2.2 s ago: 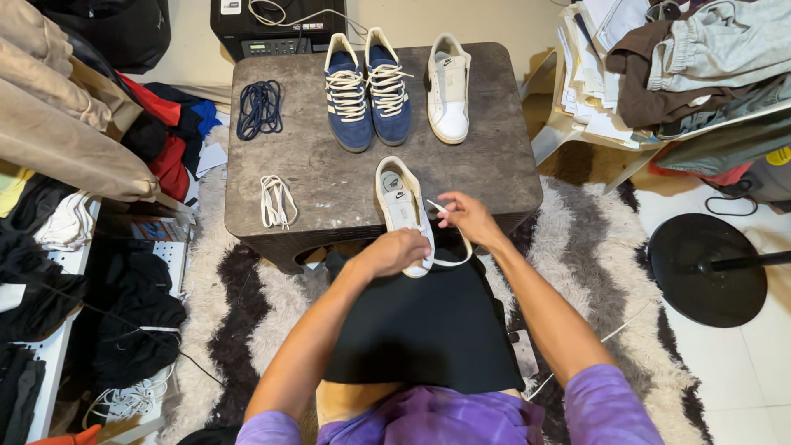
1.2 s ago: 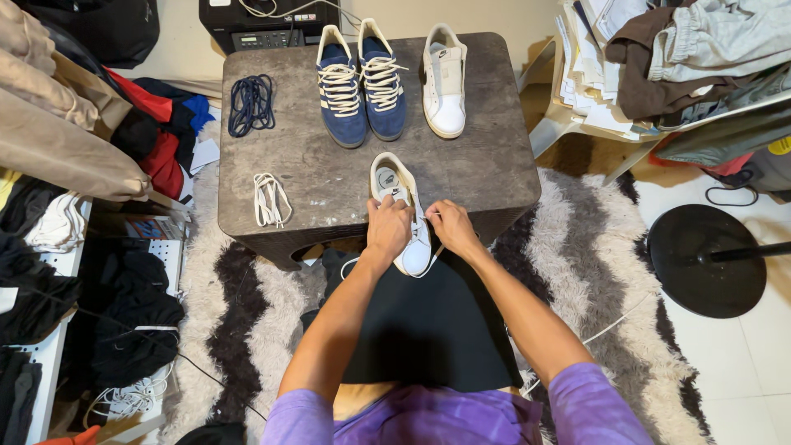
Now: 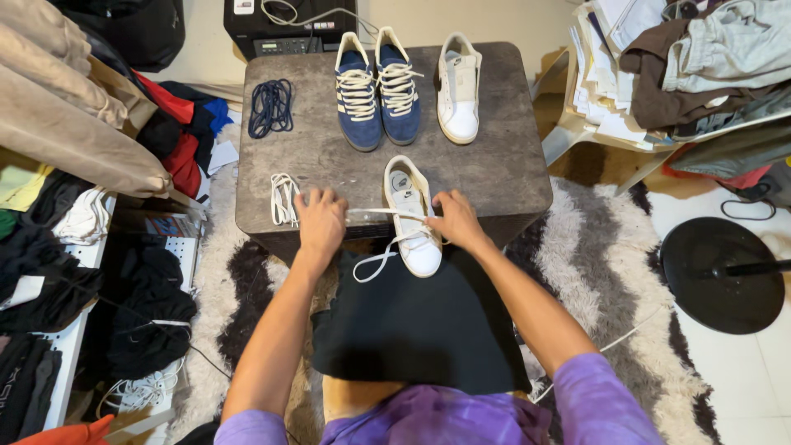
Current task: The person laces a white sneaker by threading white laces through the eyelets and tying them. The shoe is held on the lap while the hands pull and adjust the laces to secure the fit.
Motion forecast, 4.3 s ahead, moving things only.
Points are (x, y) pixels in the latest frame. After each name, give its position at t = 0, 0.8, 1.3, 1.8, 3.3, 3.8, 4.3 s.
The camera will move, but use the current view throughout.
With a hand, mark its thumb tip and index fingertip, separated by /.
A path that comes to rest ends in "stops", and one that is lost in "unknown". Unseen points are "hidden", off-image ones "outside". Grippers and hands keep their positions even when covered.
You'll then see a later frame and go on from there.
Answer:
white shoelace: (398, 222) (411, 231) (413, 229) (405, 227) stops
left hand: (341, 208)/(344, 208) (399, 216)/(402, 207) (405, 217)/(406, 212) (364, 203)/(362, 201) (398, 213)/(395, 213) (391, 215)/(388, 214) (393, 213)/(387, 213)
right hand: (426, 219)/(435, 203) (428, 215)/(424, 212) (434, 223)/(422, 215) (445, 213)/(428, 209) (435, 219)/(427, 214) (436, 221)/(426, 214) (436, 214)/(424, 212)

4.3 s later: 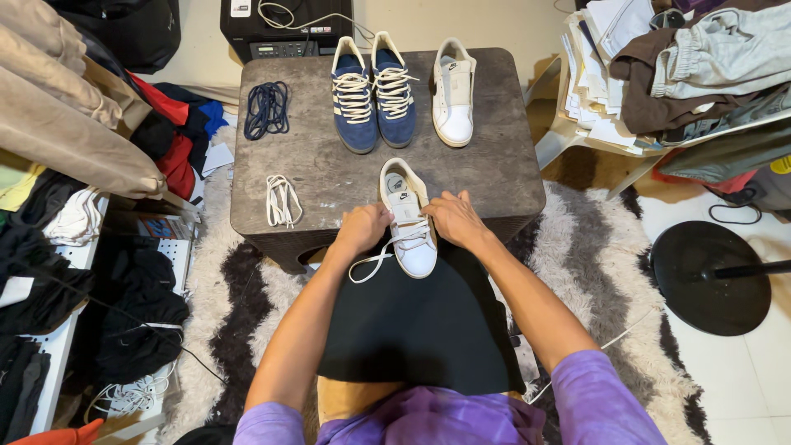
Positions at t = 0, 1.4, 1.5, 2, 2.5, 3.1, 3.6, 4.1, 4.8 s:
white shoelace: (404, 232) (395, 204) (395, 203) (383, 216) (379, 217) (403, 248) (402, 250) (404, 251) (417, 220)
left hand: (392, 215)/(386, 215) (390, 205)/(388, 193) (386, 195)/(382, 186) (360, 176)/(355, 175) (374, 181)/(370, 182) (379, 215)/(384, 216) (388, 229)/(386, 228) (394, 226)/(392, 225) (399, 227)/(390, 228)
right hand: (435, 216)/(423, 214) (400, 209)/(397, 197) (402, 211)/(399, 203) (397, 223)/(399, 207) (391, 241)/(390, 237) (417, 223)/(414, 219) (409, 232)/(404, 225) (404, 230)/(402, 225) (458, 187)/(460, 184)

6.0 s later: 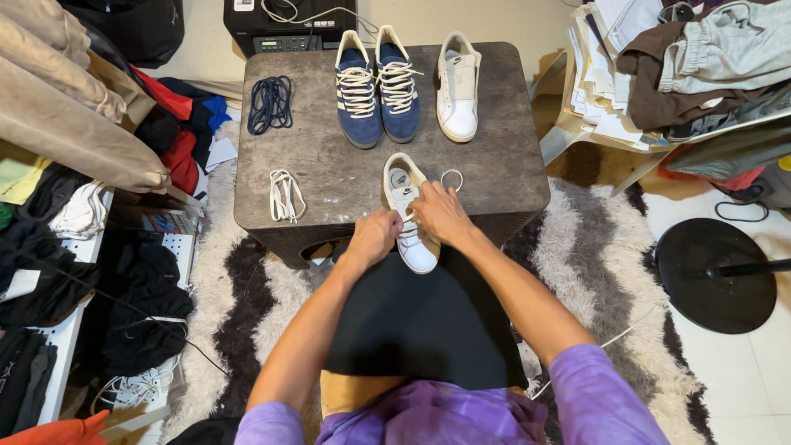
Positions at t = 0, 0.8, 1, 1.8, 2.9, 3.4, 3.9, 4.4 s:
left hand: (399, 225)/(397, 226) (385, 232)/(396, 217) (389, 231)/(397, 216) (391, 230)/(394, 215) (394, 231)/(393, 217) (385, 223)/(394, 218) (379, 221)/(388, 219) (399, 212)/(406, 202)
right hand: (416, 216)/(411, 210) (433, 207)/(434, 205) (452, 204)/(452, 202) (410, 218)/(407, 210) (413, 220)/(418, 213) (419, 212)/(419, 206) (418, 209)/(422, 208) (432, 219)/(433, 211)

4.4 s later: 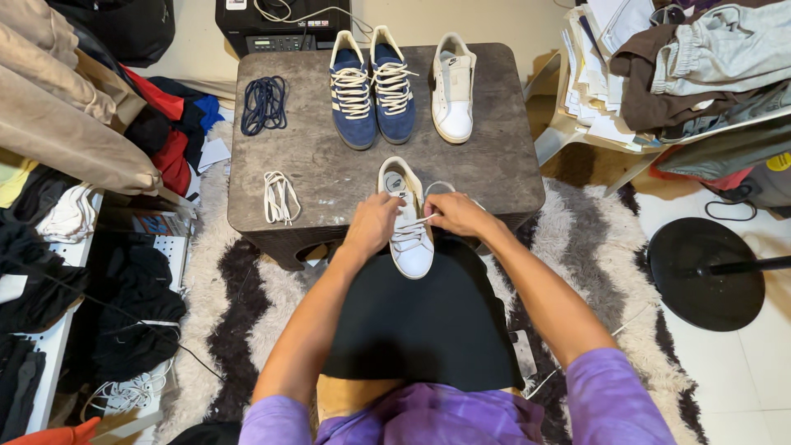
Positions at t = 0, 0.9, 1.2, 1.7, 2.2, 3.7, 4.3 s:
left hand: (397, 213)/(404, 204) (397, 197)/(392, 195) (353, 182)/(353, 185) (367, 194)/(356, 188) (403, 232)/(401, 225) (331, 205)/(325, 200) (414, 193)/(418, 172)
right hand: (430, 220)/(431, 212) (436, 214)/(430, 209) (448, 202)/(448, 197) (435, 186)/(439, 181) (422, 193)/(425, 187) (496, 189)/(495, 188) (467, 175)/(465, 168)

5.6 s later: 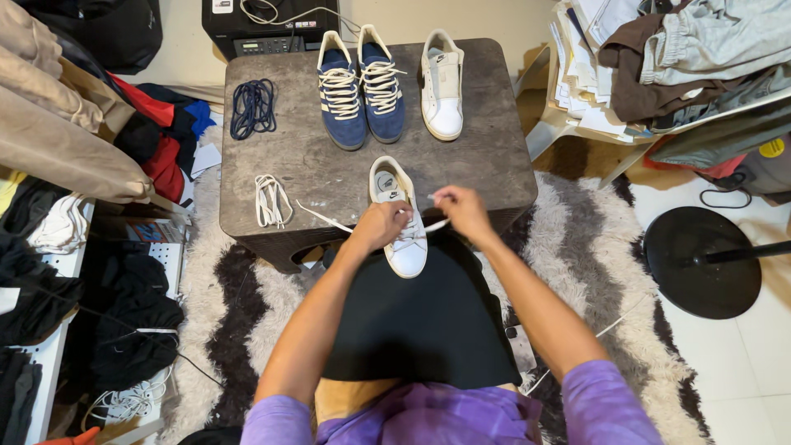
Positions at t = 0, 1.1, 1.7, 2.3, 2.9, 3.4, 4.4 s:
white shoelace: (414, 231) (411, 230) (396, 225) (403, 227) (397, 229) (397, 227) (404, 228)
left hand: (408, 215)/(409, 212) (403, 207)/(404, 210) (354, 202)/(355, 202) (395, 214)/(397, 206) (378, 207)/(378, 204) (350, 207)/(351, 201) (397, 210)/(393, 210)
right hand: (438, 200)/(434, 196) (418, 215)/(423, 209) (412, 214)/(420, 205) (432, 219)/(425, 208) (431, 211)/(415, 210) stops

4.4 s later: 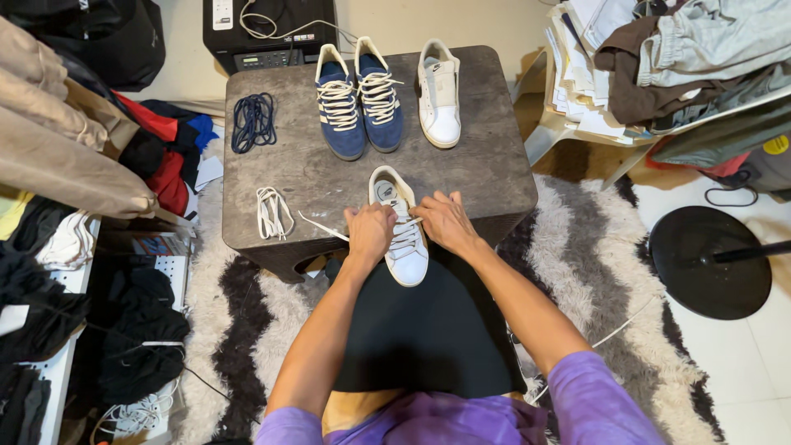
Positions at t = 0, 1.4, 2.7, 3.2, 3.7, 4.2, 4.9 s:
white shoelace: (403, 235) (393, 233) (400, 233) (387, 238) (361, 243) (384, 237) (375, 237)
left hand: (395, 217)/(392, 217) (368, 222)/(366, 223) (365, 236)/(366, 238) (366, 244)/(368, 237) (369, 249)/(376, 253) (349, 209)/(359, 208) (361, 218)/(372, 218)
right hand: (424, 219)/(412, 214) (420, 224)/(405, 214) (457, 196)/(455, 191) (395, 224)/(390, 215) (374, 243)/(375, 240) (394, 245)/(395, 240) (382, 253)/(383, 247)

